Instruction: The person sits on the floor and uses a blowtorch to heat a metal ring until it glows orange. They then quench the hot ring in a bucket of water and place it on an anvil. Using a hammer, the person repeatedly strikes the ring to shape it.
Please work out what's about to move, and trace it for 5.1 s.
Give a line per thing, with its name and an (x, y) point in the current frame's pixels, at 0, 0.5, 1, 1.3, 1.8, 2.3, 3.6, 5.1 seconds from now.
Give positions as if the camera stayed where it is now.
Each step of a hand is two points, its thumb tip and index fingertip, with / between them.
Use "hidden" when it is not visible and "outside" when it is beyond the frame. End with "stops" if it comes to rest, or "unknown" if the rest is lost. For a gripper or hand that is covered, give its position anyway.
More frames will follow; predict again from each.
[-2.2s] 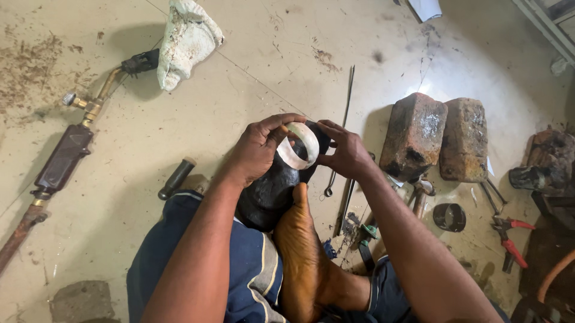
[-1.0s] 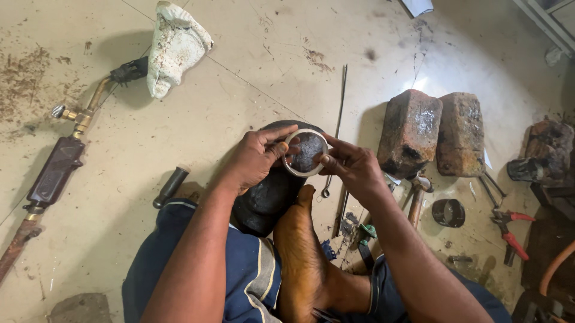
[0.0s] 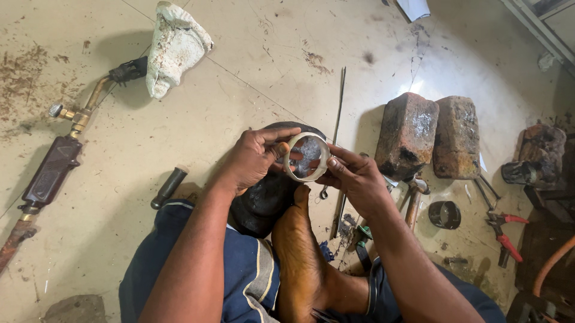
wide silver metal ring: (306, 157) (310, 156) (305, 152) (298, 149) (287, 145) (295, 149) (244, 150) (308, 175)
left hand: (291, 145)/(300, 132) (288, 149)/(301, 132) (295, 162)/(297, 126) (306, 184)/(304, 118) (279, 171)/(298, 114) (277, 156)/(295, 120) (259, 139)/(232, 120) (314, 192)/(302, 154)
right hand: (330, 161)/(320, 147) (332, 158)/(331, 141) (318, 154)/(323, 134) (309, 148)/(313, 129) (322, 153)/(325, 132) (304, 171)/(313, 147) (307, 171)/(321, 142) (343, 214)/(344, 200)

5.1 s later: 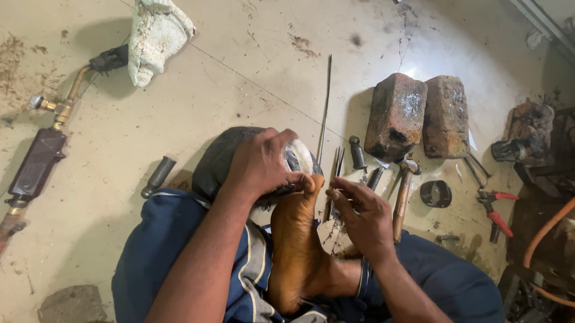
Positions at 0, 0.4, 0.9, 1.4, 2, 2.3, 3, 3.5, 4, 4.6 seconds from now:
dark steel ball-ended punch: (158, 177) (158, 177) (158, 177) (158, 177) (158, 177) (158, 177) (164, 167) (226, 151) (157, 142) (180, 155)
steel ball-ended punch with flared head: (357, 153) (357, 153) (357, 153) (357, 153) (357, 153) (357, 153) (357, 153) (357, 153) (359, 150) (337, 140)
left hand: (305, 176)/(291, 139) (311, 152)/(284, 138) (315, 151)/(284, 135) (270, 113)/(260, 108) (267, 285)/(263, 270) (267, 307)/(262, 307) (176, 175)/(155, 159) (241, 156)/(231, 144) (174, 144)/(158, 138) (177, 152)/(167, 148)
right hand: (333, 195)/(334, 182) (327, 232)/(327, 217) (324, 232)/(324, 218) (327, 229)/(326, 215) (324, 227)/(324, 213) (326, 232)/(327, 217) (322, 231)/(321, 216) (369, 177)/(377, 160) (361, 157)/(365, 149) (340, 148)/(344, 126)

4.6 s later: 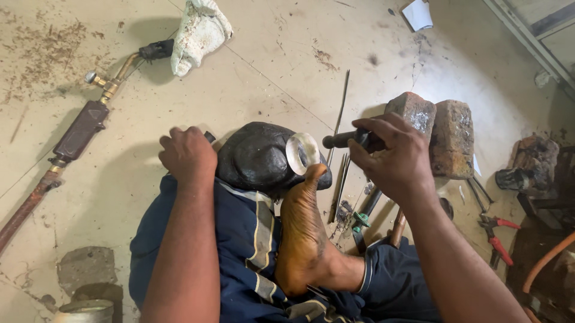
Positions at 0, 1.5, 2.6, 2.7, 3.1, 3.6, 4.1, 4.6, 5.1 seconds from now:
dark steel ball-ended punch: (205, 141) (207, 154) stops
steel ball-ended punch with flared head: (350, 140) (294, 151) (271, 128) (274, 129) (276, 129) (282, 130) (285, 135) (295, 150) (294, 154)
left hand: (202, 138)/(193, 134) (301, 151)/(298, 136) (287, 130)/(275, 117) (290, 132)/(277, 117) (293, 134)/(279, 116) (297, 137)/(286, 116) (297, 141)/(289, 121) (297, 153)/(300, 134) (291, 155)/(300, 139)
right hand: (353, 145)/(358, 126) (338, 159)/(342, 143) (302, 158)/(307, 124) (300, 159)/(306, 126) (303, 159)/(307, 131) (302, 152)/(302, 132) (299, 144)/(301, 128) (366, 153)/(364, 144) (415, 185)/(412, 178)

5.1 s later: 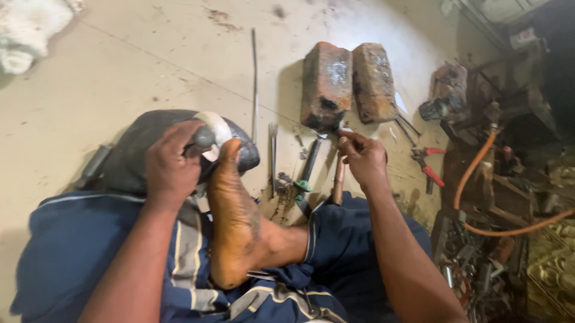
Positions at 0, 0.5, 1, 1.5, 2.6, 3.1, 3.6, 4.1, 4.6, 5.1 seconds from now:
steel ball-ended punch with flared head: (202, 139) (185, 136) (200, 135) (202, 133) (203, 133) (206, 134) (203, 133) (204, 131) (183, 130) (163, 125)
ball-peen hammer with wooden handle: (341, 167) (342, 164) (354, 159) (262, 159) (249, 155) (236, 141) (202, 161) (199, 163) (278, 169) (232, 154)
left hand: (199, 141)/(201, 121) (202, 140)/(192, 123) (206, 138)/(200, 117) (209, 134)/(202, 115) (206, 135)/(203, 112) (214, 136)/(206, 111) (219, 139)/(208, 113) (216, 138)/(206, 112) (210, 133)/(192, 118) (190, 129)/(177, 113)
right hand: (344, 139)/(341, 132) (335, 152)/(337, 147) (350, 149)/(353, 139) (290, 173)/(291, 141) (279, 157)/(265, 127) (278, 160)/(271, 130) (263, 171)/(245, 138) (263, 161)/(251, 123) (286, 153)/(284, 141) (212, 135)/(204, 98)

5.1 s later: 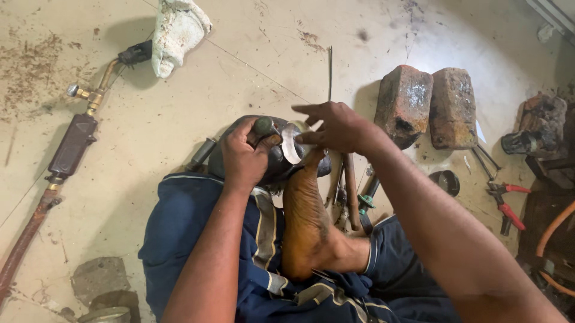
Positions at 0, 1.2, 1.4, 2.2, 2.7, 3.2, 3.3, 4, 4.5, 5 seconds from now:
wide silver metal ring: (294, 144) (310, 145) (282, 135) (210, 113) (201, 107) (215, 108) (223, 110) (230, 103) (239, 115) (238, 115)
black stone anvil: (262, 151) (262, 151) (262, 151) (267, 153) (273, 125) (276, 125) (277, 124) (282, 144) stops
steel ball-ended punch with flared head: (262, 128) (170, 158) stops
ball-peen hammer with wooden handle: (350, 187) (350, 187) (350, 187) (350, 187) (350, 187) (350, 187) (350, 187) (350, 187) (350, 187) (415, 143)
left hand: (282, 134)/(274, 120) (240, 119)/(222, 87) (247, 109)/(270, 93) (199, 85)/(205, 94) (190, 85)/(198, 93) (192, 84)/(212, 90) (199, 85)/(222, 91) (197, 88)/(233, 86) (222, 98)/(229, 101) (218, 100)/(223, 97)
right hand: (297, 142)/(293, 109) (311, 139)/(291, 126) (290, 134)/(274, 101) (276, 197)/(233, 133) (284, 143)/(244, 119) (244, 137)/(241, 98) (248, 138)/(243, 98) (263, 163)/(258, 133) (353, 188)/(361, 164) (402, 162)/(405, 138)

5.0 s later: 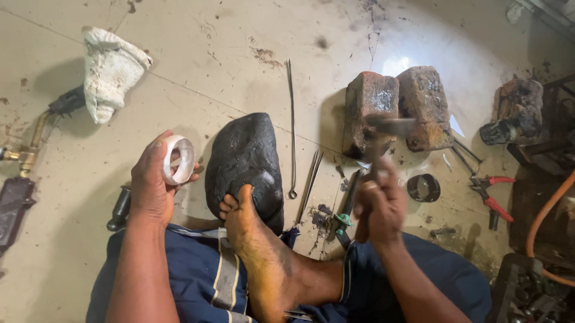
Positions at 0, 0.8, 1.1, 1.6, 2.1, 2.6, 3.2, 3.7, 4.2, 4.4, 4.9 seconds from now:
wide silver metal ring: (179, 160) (188, 159) (194, 133) (199, 136) (274, 134) (276, 140) (278, 140) (280, 139) (279, 139) (279, 135) (278, 134)
black stone anvil: (244, 170) (244, 170) (244, 170) (246, 173) (270, 181) stops
ball-peen hammer with wooden handle: (375, 166) (367, 152) (315, 143) (245, 98) (335, 147) (313, 159) (312, 154) (313, 152) (309, 153) (307, 157) (306, 159)
left hand: (158, 143)/(172, 134) (162, 137)/(181, 124) (170, 102)/(192, 102) (175, 111)/(195, 103) (275, 108)/(285, 115) (285, 113)/(292, 126) (287, 111)/(293, 124) (288, 109)/(292, 122) (284, 112)/(290, 123) (281, 111)/(289, 123) (277, 111)/(287, 122)
right hand: (368, 182)/(369, 154) (345, 173)/(348, 168) (315, 178)/(322, 168) (265, 132)/(272, 120) (343, 179)/(347, 152) (309, 189)/(313, 158) (309, 182)/(314, 155) (310, 182)/(314, 154) (306, 186)/(309, 159) (307, 187)/(308, 159) (303, 188)/(304, 158)

